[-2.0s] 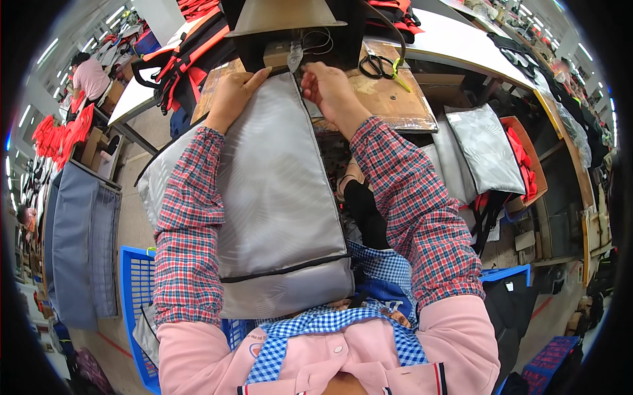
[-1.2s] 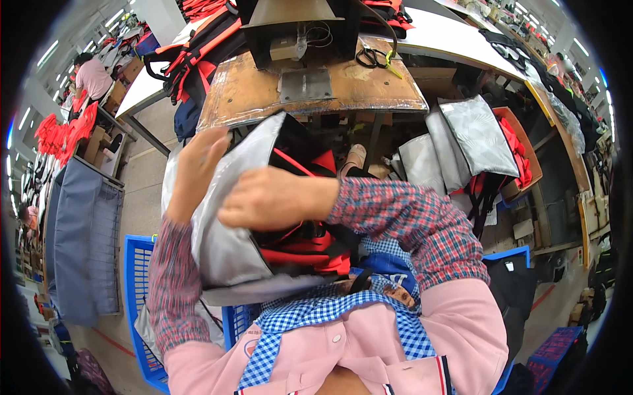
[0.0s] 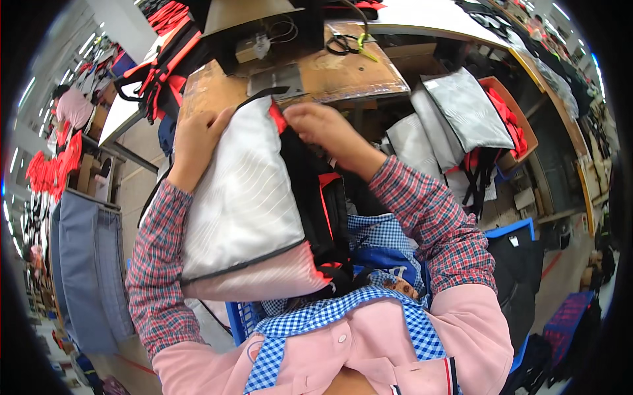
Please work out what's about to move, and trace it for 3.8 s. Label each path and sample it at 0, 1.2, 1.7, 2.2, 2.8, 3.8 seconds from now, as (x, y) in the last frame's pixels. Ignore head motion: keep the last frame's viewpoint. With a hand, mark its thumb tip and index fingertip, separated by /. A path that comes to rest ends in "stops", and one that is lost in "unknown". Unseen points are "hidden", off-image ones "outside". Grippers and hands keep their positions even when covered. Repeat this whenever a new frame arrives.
inside-out grey bag with black trim: (255, 202) (256, 169) (257, 170) (236, 199) (329, 248) (394, 242)
left hand: (229, 111)/(216, 126) (234, 73)/(220, 89) (233, 72)/(218, 88) (195, 104)/(186, 121) unknown
right hand: (291, 122)/(285, 118) (276, 52)/(276, 60) (276, 50)/(277, 59) (302, 93)/(300, 86) (304, 135)/(301, 103) (498, 169)/(490, 152)

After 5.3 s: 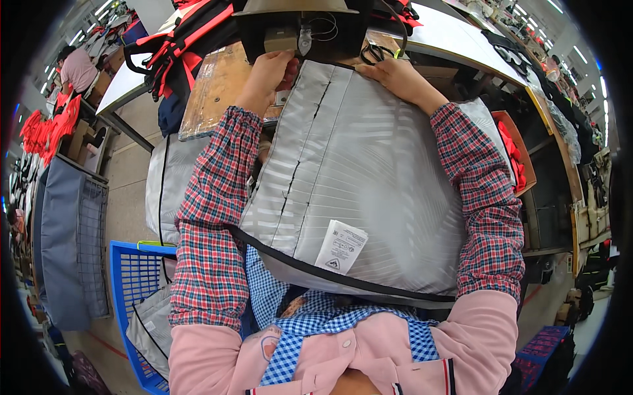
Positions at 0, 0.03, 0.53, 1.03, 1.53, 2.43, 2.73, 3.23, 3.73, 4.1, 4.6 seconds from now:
inside-out grey bag with black trim: (356, 183) (356, 183) (356, 176) (367, 204) (396, 235) (514, 254) (429, 200) (391, 189) (385, 185) (381, 179) (380, 179)
left hand: (292, 51)/(296, 62) (291, 50)/(296, 61) (293, 45)/(299, 54) (260, 147)/(263, 109) (349, 286)/(371, 278) unknown
right hand: (365, 71)/(373, 76) (365, 71)/(375, 77) (365, 66)/(377, 73) (372, 101)/(385, 113) (406, 173)/(410, 146) unknown

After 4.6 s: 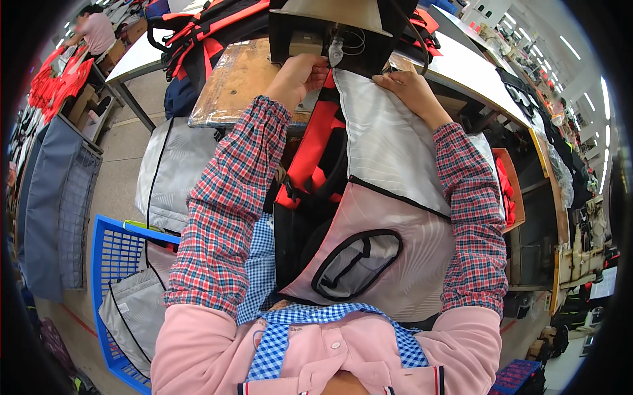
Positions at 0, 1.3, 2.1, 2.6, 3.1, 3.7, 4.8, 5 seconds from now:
inside-out grey bag with black trim: (376, 197) (567, 168) (494, 178) stops
inside-out grey bag with black trim: (133, 318) (133, 318) (133, 318) (133, 318) (133, 318) (133, 318) (153, 325) (149, 329)
large blue plastic basket: (133, 288) (133, 288) (133, 288) (133, 288) (133, 288) (138, 302) (170, 308) (170, 308)
left hand: (321, 57)/(326, 62) (471, 148)/(467, 135) (258, 234)/(244, 220) (189, 238)/(186, 237) (185, 291)/(181, 291) (215, 294)/(210, 277) (173, 272)/(166, 270) (181, 278)/(179, 278)
right hand: (377, 80)/(386, 86) (605, 174)/(611, 172) (395, 219)/(398, 214) (366, 223)/(369, 220) (373, 219)/(376, 217) (372, 210)/(374, 208) (375, 216)/(377, 214) (376, 217)/(378, 216)

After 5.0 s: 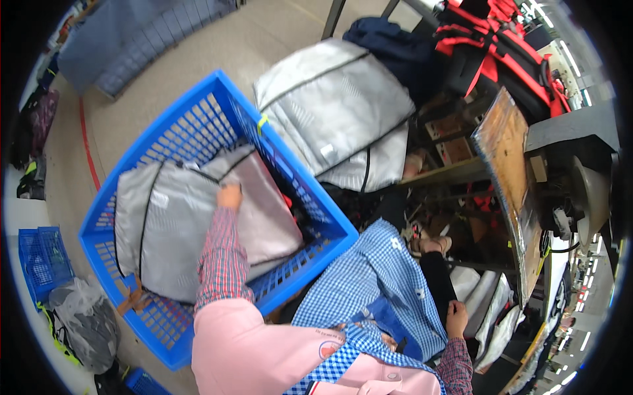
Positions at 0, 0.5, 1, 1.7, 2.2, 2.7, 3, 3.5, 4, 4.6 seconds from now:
inside-out grey bag with black trim: (168, 227) (176, 261) (311, 348) (392, 321) (442, 351) (514, 346) (522, 335) (529, 326) (529, 327) (532, 340)
left hand: (239, 194)/(236, 191) (188, 261)/(181, 272) outside outside (513, 282)/(498, 274) (542, 245)/(533, 227) (551, 240)/(541, 220) (550, 222)/(543, 203) stops
right hand: (452, 305)/(452, 304) (431, 260)/(427, 259) (409, 284)/(390, 279) (444, 322)/(448, 309) (477, 343)/(480, 332) (549, 264)/(540, 258) (548, 239)/(541, 244) (553, 228)/(549, 234) (551, 224)/(549, 231) (559, 237)/(557, 243)

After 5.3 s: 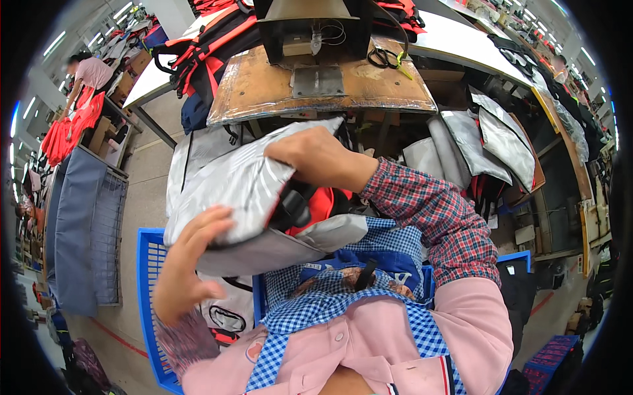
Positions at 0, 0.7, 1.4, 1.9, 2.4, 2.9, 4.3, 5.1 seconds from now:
inside-out grey bag with black trim: (257, 202) (241, 172) (271, 160) (272, 152) (275, 151) (273, 151) (401, 238) (417, 234)
left hand: (228, 288)/(228, 223) (225, 61)/(199, 89) (291, 71)/(273, 81) (292, 61)/(273, 72) (293, 57)/(274, 69) (293, 58)/(273, 70) (383, 202)/(352, 187) (361, 247)/(343, 231)
right hand: (284, 167)/(279, 158) (288, 160)/(283, 149) (325, 62)/(324, 72) (324, 54)/(323, 60) (323, 51)/(323, 56) (325, 52)/(323, 56) (516, 170)/(515, 164) (488, 155)/(486, 144)

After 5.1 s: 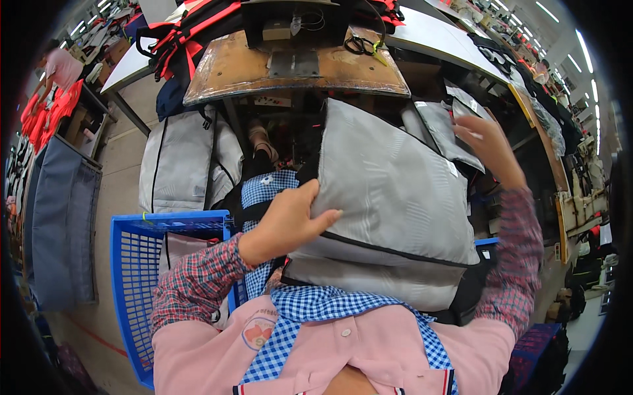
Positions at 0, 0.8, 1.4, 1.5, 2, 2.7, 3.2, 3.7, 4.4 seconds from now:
inside-out grey bag with black trim: (391, 202) (349, 160) (338, 141) (337, 141) (335, 140) (366, 189) (434, 214) (435, 173) (377, 146)
left hand: (335, 215)/(315, 201) (285, 63)/(286, 77) (286, 35)/(289, 45) (285, 33)/(289, 43) (286, 25)/(288, 35) (309, 214)/(334, 214) (465, 162)/(496, 153) (385, 129)/(390, 120) (297, 56)/(300, 63)
right hand: (460, 132)/(458, 123) (321, 68)/(336, 78) (321, 45)/(337, 54) (321, 45)/(337, 55) (319, 40)/(338, 51) (327, 114)/(334, 105) (522, 240)/(521, 198) (444, 77)/(465, 94) (360, 59)/(372, 66)

